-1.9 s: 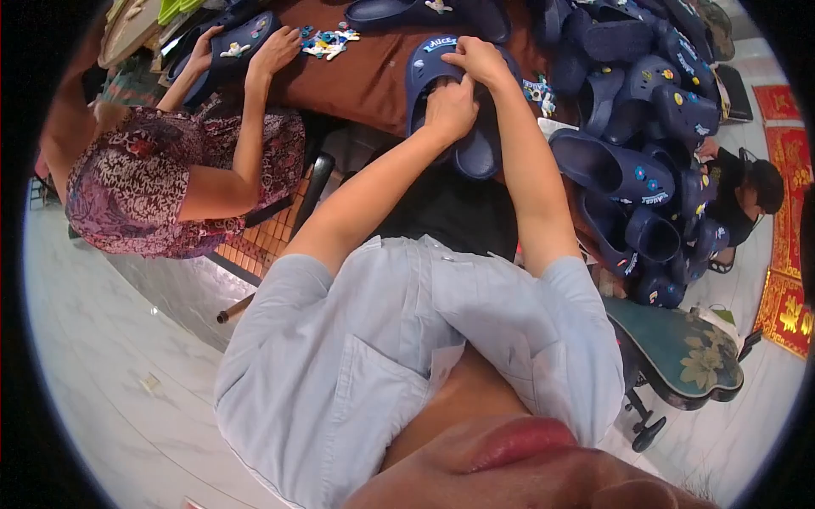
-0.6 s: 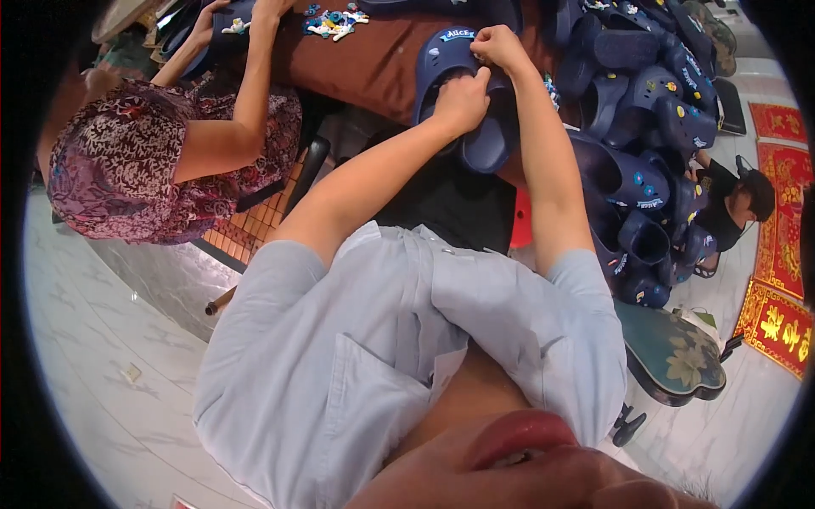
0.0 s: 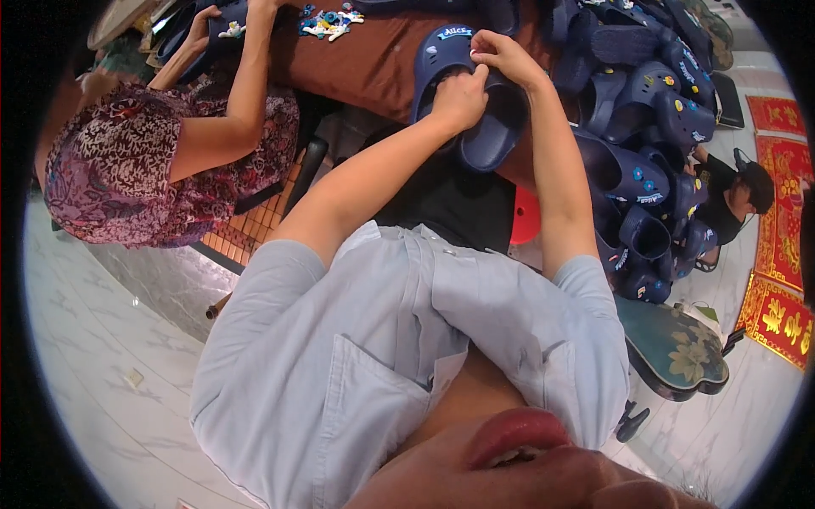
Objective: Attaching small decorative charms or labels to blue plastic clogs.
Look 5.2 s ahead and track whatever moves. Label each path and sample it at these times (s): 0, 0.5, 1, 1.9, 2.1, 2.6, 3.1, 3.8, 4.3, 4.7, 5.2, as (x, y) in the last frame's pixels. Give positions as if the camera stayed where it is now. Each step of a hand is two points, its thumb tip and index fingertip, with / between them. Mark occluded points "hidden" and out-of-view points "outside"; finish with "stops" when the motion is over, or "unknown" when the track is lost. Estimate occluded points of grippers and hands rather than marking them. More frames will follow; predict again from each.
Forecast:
blue Alice lettering charm: (455, 33) (455, 33) (455, 33) (446, 37) (449, 36) (520, 33) (537, 83) hidden hidden hidden hidden
small white and red charm: (474, 51) (477, 52) (522, 53) (530, 58) stops
left hand: (485, 94)/(480, 76) (484, 94)/(480, 77) (484, 97)/(477, 81) (476, 96)/(474, 75) (479, 98)/(477, 75) (477, 96)/(473, 79) (477, 96)/(474, 74) (424, 39)/(399, 45) (428, 46)/(411, 51) (420, 45)/(405, 51) (402, 29)/(402, 45)
right hand: (471, 57)/(473, 52) (475, 56)/(477, 53) (524, 51)/(529, 51) (452, 40)/(450, 37) (450, 42)/(453, 32) (517, 42)/(529, 40) (531, 84)/(538, 77) (442, 81)/(472, 59) (464, 82)/(468, 63) stops

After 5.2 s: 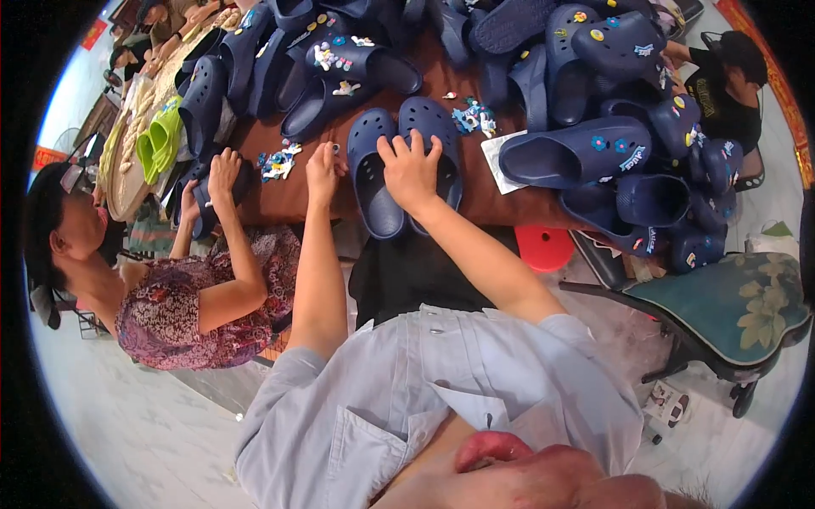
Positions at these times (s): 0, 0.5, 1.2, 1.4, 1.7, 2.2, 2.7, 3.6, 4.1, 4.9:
navy blue clog (left foot): (373, 168) (382, 186) (371, 159) (371, 161) (371, 162) (374, 180) (369, 186) (361, 179) (365, 170) (365, 170)
navy blue clog (right foot): (433, 158) (439, 163) (442, 165) (441, 164) (442, 166) (427, 159) (419, 162) (412, 171) (425, 163) (426, 164)
blue Alice lettering charm: hidden hidden hidden hidden hidden hidden hidden (445, 122) (447, 111) (401, 110)
small pale blue charm: (336, 148) (445, 94) (454, 98) (454, 97) (453, 95) (428, 98) stops
left hand: (329, 142)/(341, 152) (439, 95)/(433, 94) (452, 104)/(451, 99) (452, 100)/(451, 97) (449, 101)/(451, 96) (421, 97)/(420, 87) (417, 108)/(416, 89) (385, 160)/(381, 144) (418, 184)/(416, 157) unknown
right hand: (391, 160)/(385, 142) (386, 170)/(384, 144) (382, 172)/(384, 145) (382, 170)/(385, 145) (379, 168)/(382, 140) (370, 173)/(348, 161) (362, 176)/(354, 166) (465, 117)/(475, 106) (473, 107)/(477, 100) (420, 105)/(425, 100)

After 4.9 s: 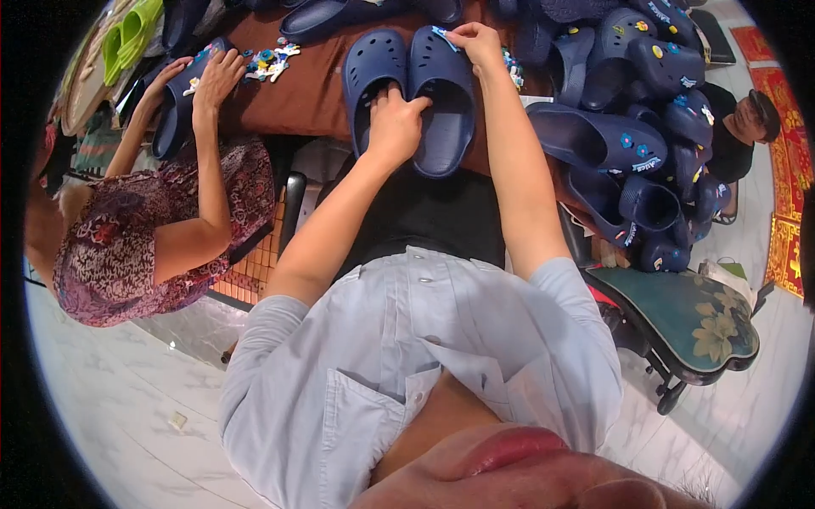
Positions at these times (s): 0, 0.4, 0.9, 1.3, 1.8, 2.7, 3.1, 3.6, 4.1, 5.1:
navy blue clog (left foot): (375, 89) (375, 89) (375, 87) (381, 82) (378, 82) (403, 86) (403, 86) (403, 86) (388, 95) (378, 99)
blue Alice lettering charm: hidden hidden hidden hidden hidden (447, 93) (403, 82) (333, 69) (341, 63) (372, 42)
right hand: (444, 37)/(451, 34) (441, 40)/(452, 37) (438, 39)/(451, 39) (481, 43)/(486, 41) (494, 59)/(495, 56) (445, 103)/(453, 99) (405, 122)/(413, 103) (393, 138)/(398, 106) (388, 119)/(391, 98) (391, 120)/(389, 104)

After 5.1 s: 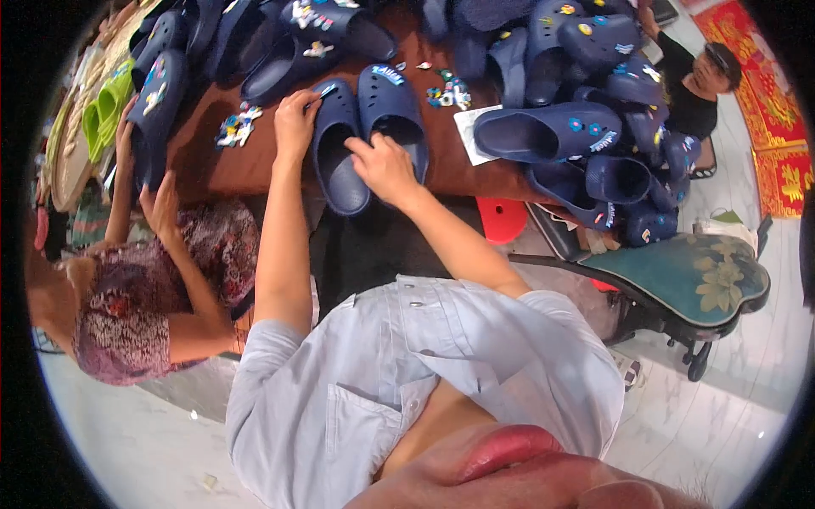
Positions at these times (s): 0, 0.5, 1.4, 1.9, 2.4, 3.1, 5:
left hand: (319, 100)/(317, 95) (322, 85)/(317, 80) (321, 97)/(326, 91) (322, 99)/(324, 93) (321, 94)/(329, 86) (379, 108)/(375, 96) (381, 116)/(378, 100)
right hand: (356, 160)/(352, 145) (362, 155)/(356, 140) (363, 160)/(356, 144) (362, 160)/(356, 144) (644, 340)/(579, 332) (695, 380)/(656, 371) (357, 168)/(364, 161)

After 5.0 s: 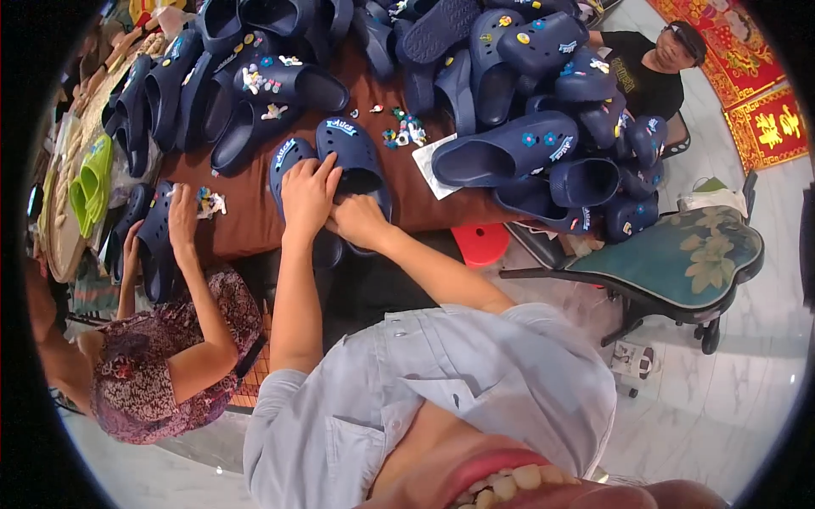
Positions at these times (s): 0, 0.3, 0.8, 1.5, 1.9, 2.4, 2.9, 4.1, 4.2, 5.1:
small white and red charm: (376, 108) (376, 108) (376, 108) (374, 105) (373, 104) (381, 217) (394, 230) (372, 157) (373, 154) (368, 138)
left hand: (337, 172)/(331, 156) (338, 183)/(330, 160) (338, 180)/(331, 156) (370, 117)/(370, 102) (371, 103)/(365, 99) (377, 222)/(374, 216) (391, 235)/(384, 231) (336, 196)/(335, 177) (336, 194)/(337, 178) (340, 194)/(342, 178)
right hand: (326, 224)/(332, 216) (323, 228)/(332, 220) (323, 226)/(328, 216) (316, 227)/(312, 218) (316, 230)/(314, 216) (386, 225)/(380, 211) (393, 234)/(393, 232) (374, 164)/(378, 163) (377, 161)/(381, 161) (375, 146)/(376, 141)

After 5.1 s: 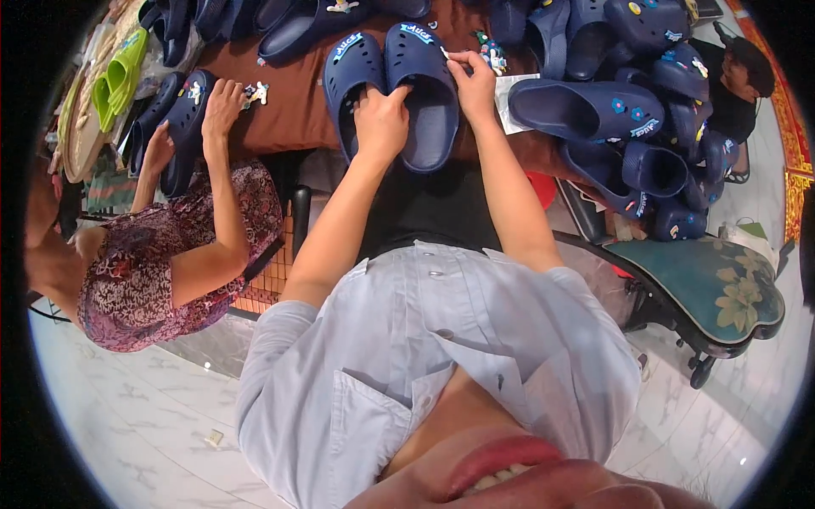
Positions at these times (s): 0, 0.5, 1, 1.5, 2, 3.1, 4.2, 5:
right hand: (451, 64)/(452, 59) (459, 68)/(449, 60) (458, 67)/(444, 62) (455, 69)/(441, 61) (459, 65)/(447, 61) (454, 58)/(452, 57) (442, 72)/(462, 57) (479, 60)/(484, 50)

